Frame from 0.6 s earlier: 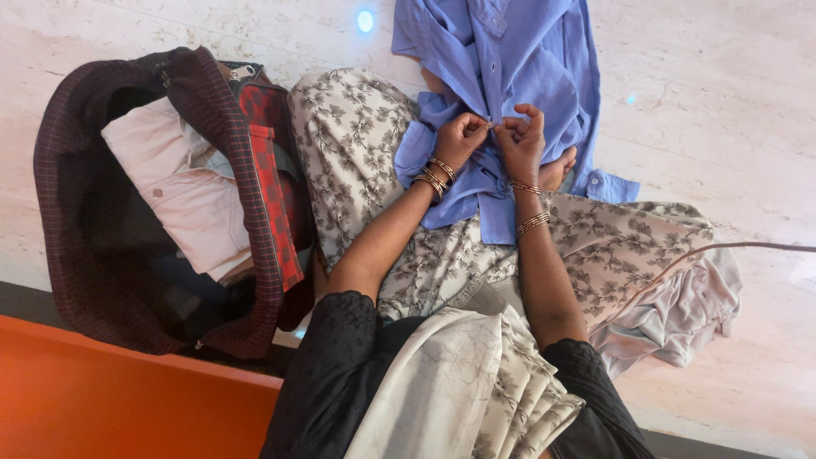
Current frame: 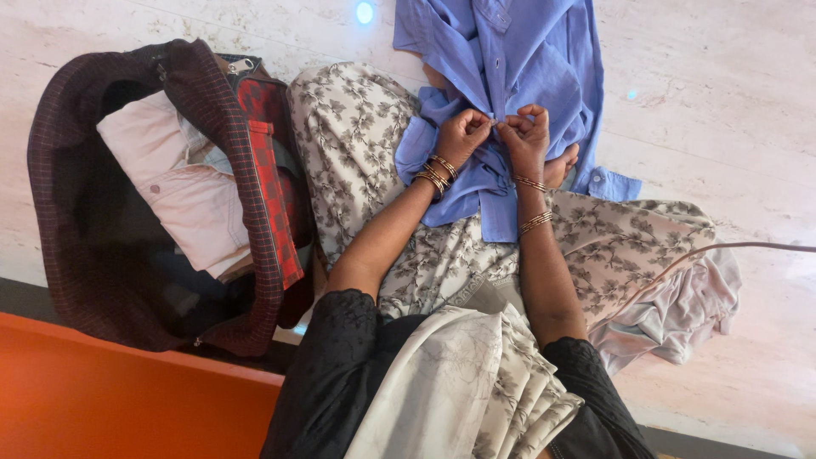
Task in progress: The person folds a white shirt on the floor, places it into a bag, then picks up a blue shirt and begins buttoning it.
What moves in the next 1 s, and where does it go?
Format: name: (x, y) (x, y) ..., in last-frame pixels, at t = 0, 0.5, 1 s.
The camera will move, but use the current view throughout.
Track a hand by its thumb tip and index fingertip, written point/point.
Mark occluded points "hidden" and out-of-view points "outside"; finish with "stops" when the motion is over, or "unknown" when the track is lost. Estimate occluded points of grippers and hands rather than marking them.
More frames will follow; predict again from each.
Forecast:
right hand: (501, 125)/(522, 112) (506, 127)/(520, 105) (495, 132)/(505, 110)

